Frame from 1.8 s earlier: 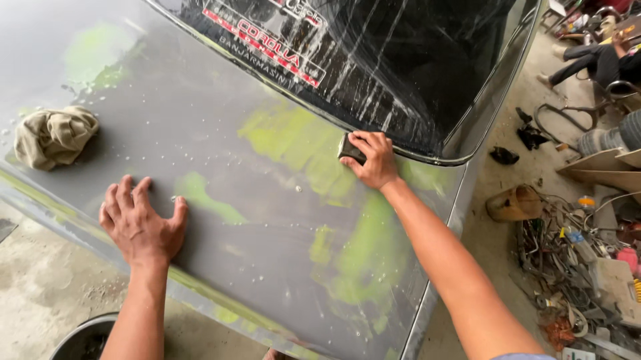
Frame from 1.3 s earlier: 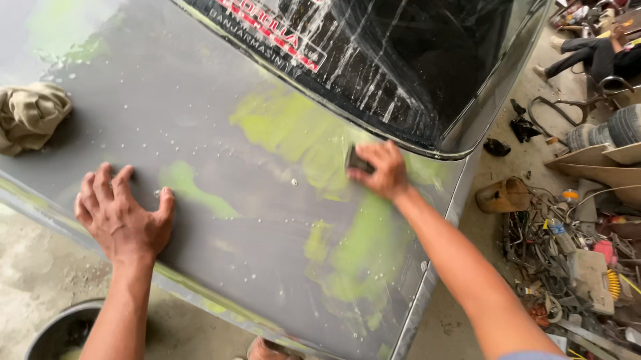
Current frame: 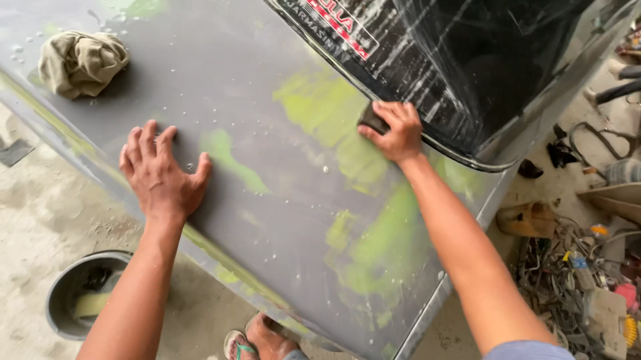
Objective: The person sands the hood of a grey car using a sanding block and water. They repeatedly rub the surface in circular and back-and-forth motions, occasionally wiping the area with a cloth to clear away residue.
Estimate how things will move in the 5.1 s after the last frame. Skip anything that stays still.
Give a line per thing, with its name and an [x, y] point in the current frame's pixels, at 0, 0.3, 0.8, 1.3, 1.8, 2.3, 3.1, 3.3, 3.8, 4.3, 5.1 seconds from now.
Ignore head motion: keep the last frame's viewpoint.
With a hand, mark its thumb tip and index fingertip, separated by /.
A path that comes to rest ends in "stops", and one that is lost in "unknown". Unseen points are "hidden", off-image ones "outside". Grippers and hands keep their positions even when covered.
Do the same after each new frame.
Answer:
black sanding block wrapped in sandpaper: [374, 119] [368, 152] [362, 118] [351, 104] [351, 127] [350, 142] [334, 136] [327, 91] [322, 81] [321, 118] [316, 116]
right hand: [357, 138]/[372, 115] [354, 162]/[367, 139] [346, 133]/[359, 113] [339, 118]/[354, 100] [337, 135]/[352, 115] [333, 149]/[348, 128] [319, 141]/[333, 122] [314, 104]/[330, 84] [307, 96]/[324, 79] [308, 121]/[325, 103] [304, 115]/[321, 100]

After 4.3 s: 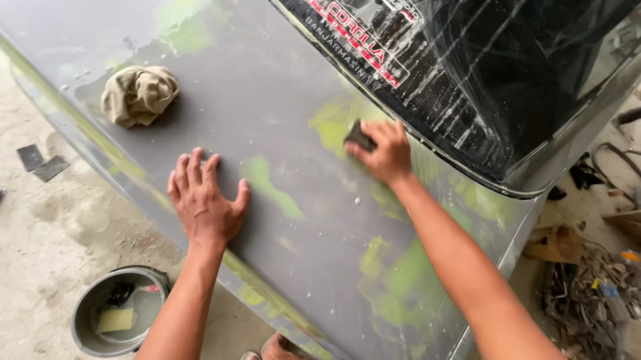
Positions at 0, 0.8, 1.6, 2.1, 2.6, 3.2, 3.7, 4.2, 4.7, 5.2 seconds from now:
black sanding block wrapped in sandpaper: [360, 138] [355, 136] [343, 128] [335, 128] [337, 94] [346, 116] [355, 158] [370, 147] [370, 108] [365, 99]
right hand: [347, 140]/[363, 123] [344, 135]/[360, 121] [333, 126]/[347, 113] [323, 137]/[337, 119] [325, 106]/[341, 92] [331, 122]/[348, 107] [341, 162]/[354, 142] [356, 154]/[371, 136] [354, 121]/[370, 106] [351, 115]/[367, 100]

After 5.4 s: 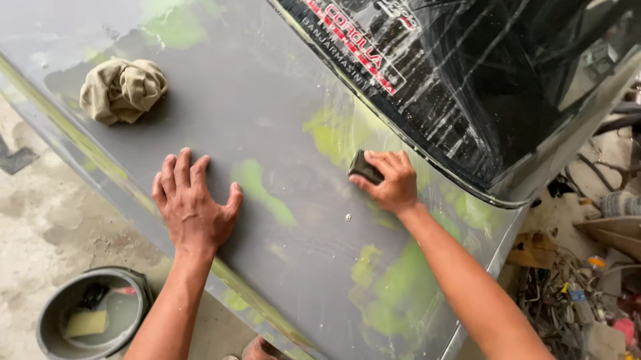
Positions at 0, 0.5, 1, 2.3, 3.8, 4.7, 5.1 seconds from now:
black sanding block wrapped in sandpaper: [365, 168] [376, 145] [381, 143] [374, 139] [408, 166] [420, 162] [419, 176]
right hand: [351, 173]/[365, 153] [361, 158]/[375, 144] [368, 154]/[383, 139] [361, 155]/[375, 140] [396, 181]/[407, 167] [408, 178]/[422, 161] [406, 190]/[421, 171]

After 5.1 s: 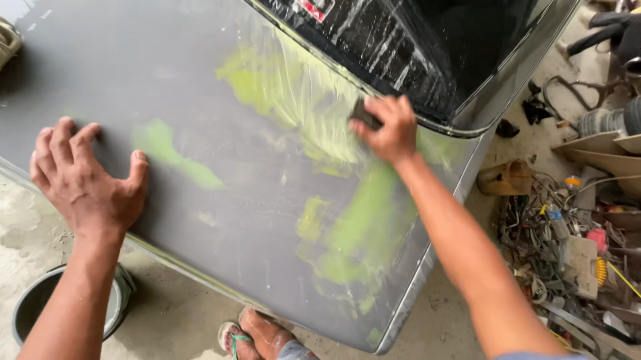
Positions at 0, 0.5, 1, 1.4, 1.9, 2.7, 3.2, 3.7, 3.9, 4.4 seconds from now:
black sanding block wrapped in sandpaper: [365, 115] [363, 154] [362, 86] [361, 94] [373, 150] [445, 172] [440, 172] [444, 177] [445, 179] [365, 203]
crumpled beige cloth: [7, 42] [7, 42] [7, 42] [7, 42] [7, 42] outside [252, 25] [401, 173] [336, 175] [246, 132]
left hand: [138, 157]/[100, 133] [140, 159]/[100, 134] [140, 150]/[99, 125] [139, 149]/[98, 124] [141, 157]/[101, 130] [40, 53]/outside [263, 35]/[250, 8] [396, 174]/[397, 162] [330, 187]/[343, 160] [364, 198]/[354, 195]
right hand: [352, 132]/[368, 109] [349, 157]/[362, 133] [347, 107]/[363, 84] [348, 113]/[363, 92] [358, 159]/[372, 134] [429, 170]/[453, 163] [425, 169]/[452, 166] [430, 172]/[457, 168] [429, 176]/[457, 171] [350, 212]/[401, 187]

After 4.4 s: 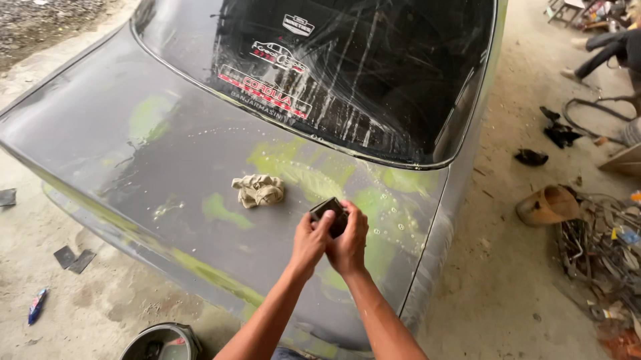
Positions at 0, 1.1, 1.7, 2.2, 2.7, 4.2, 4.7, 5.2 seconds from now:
black sanding block wrapped in sandpaper: [330, 216] [332, 254] [332, 252] [391, 274] [449, 342] hidden [240, 207] [265, 187]
crumpled beige cloth: [258, 190] [258, 190] [258, 190] [258, 190] [258, 190] hidden [187, 319] [289, 189]
left hand: [329, 213]/[328, 215] [328, 230]/[332, 241] [326, 233]/[329, 242] [348, 184]/[325, 169] [408, 247]/[405, 209] [196, 301]/[196, 299] [182, 317]/[195, 315] [285, 193]/[278, 175]
right hand: [317, 221]/[345, 200] [344, 241]/[342, 253] [333, 260]/[337, 236] [379, 280]/[404, 259] [465, 341]/[443, 331] unknown

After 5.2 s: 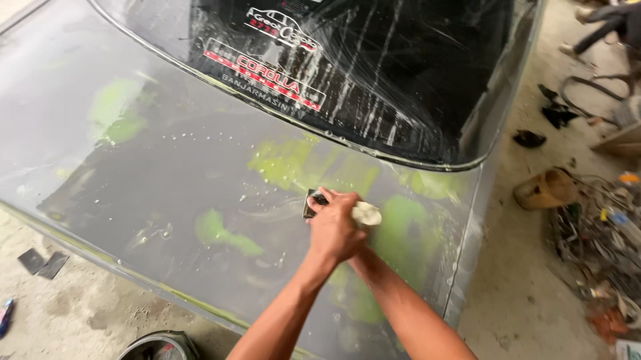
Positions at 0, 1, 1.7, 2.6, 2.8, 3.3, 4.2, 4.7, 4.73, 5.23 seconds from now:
black sanding block wrapped in sandpaper: [316, 204] [335, 197] [324, 144] [321, 158] [316, 157] [321, 156] [344, 161] [328, 148] [334, 152] [344, 157]
crumpled beige cloth: [363, 214] [174, 188] [167, 191] [167, 191] [165, 183] [166, 188] stops
left hand: [349, 215]/[341, 192] [192, 200]/[167, 184] [183, 203]/[160, 184] [181, 205]/[158, 187] [181, 196]/[157, 178] [180, 201]/[158, 184] stops
right hand: [334, 200]/[330, 188] [326, 210]/[330, 192] [316, 150]/[323, 137] [311, 163]/[319, 149] [310, 155]/[315, 143] [310, 164]/[318, 153] [335, 163]/[341, 151] [323, 155]/[329, 144] [327, 159]/[333, 146] [333, 161]/[339, 151]

